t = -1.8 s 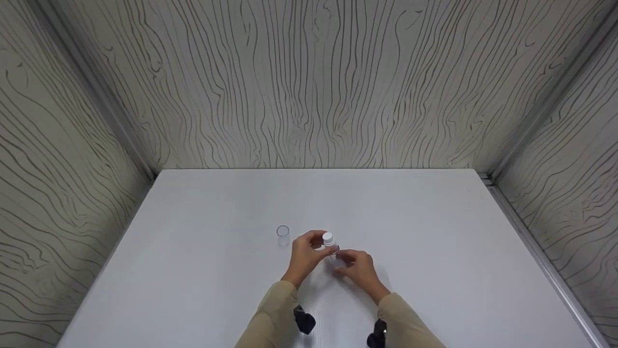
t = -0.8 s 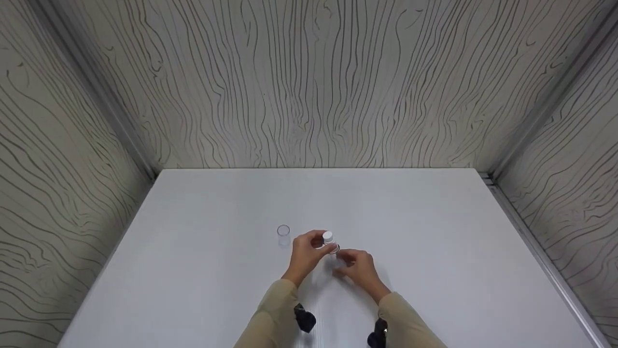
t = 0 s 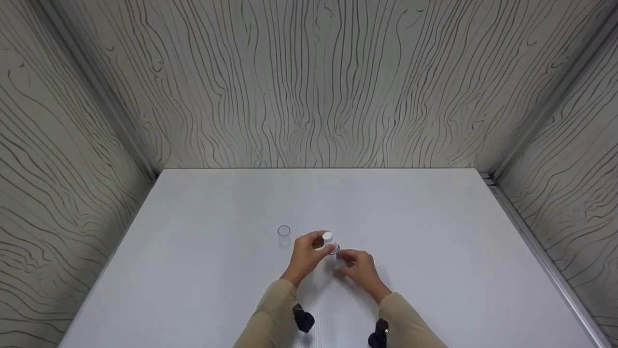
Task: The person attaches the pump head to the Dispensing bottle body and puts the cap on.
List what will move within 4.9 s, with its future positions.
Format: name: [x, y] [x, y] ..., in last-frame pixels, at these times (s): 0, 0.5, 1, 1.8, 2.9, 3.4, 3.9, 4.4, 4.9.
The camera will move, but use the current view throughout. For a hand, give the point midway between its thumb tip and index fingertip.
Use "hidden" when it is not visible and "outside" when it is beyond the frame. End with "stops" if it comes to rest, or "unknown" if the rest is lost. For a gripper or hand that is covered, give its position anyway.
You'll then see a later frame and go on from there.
left hand: [340, 248] [340, 248] [339, 248] [321, 253] [294, 257] [288, 254] [286, 250] [290, 241] [294, 239]

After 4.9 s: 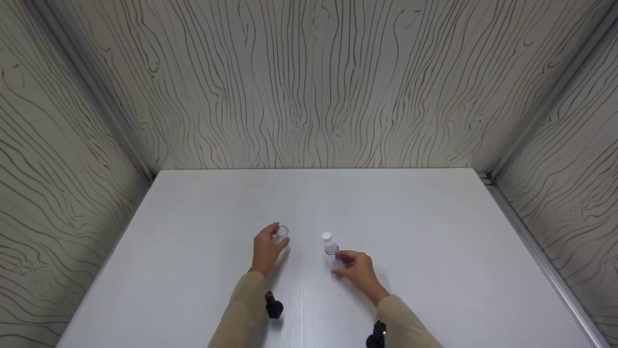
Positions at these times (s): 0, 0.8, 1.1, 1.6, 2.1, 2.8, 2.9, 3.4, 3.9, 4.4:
clear plastic cap: [282, 235] [283, 235] [282, 235] [283, 239] [287, 243] [297, 240] [297, 239] [303, 233] stops
left hand: [292, 239] [292, 240] [292, 240] [292, 242] [294, 245] [302, 242] [302, 241] [306, 236] stops

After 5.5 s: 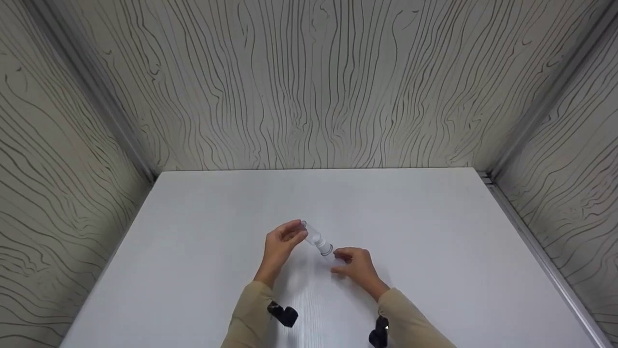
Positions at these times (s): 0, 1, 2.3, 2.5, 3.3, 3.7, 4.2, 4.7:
clear plastic cap: [311, 232] [318, 240] [319, 241] [319, 242] [321, 242] [320, 243] [319, 240] [323, 235]
left hand: [312, 235] [319, 241] [323, 244] [322, 246] [325, 247] [325, 248] [323, 242] [319, 252]

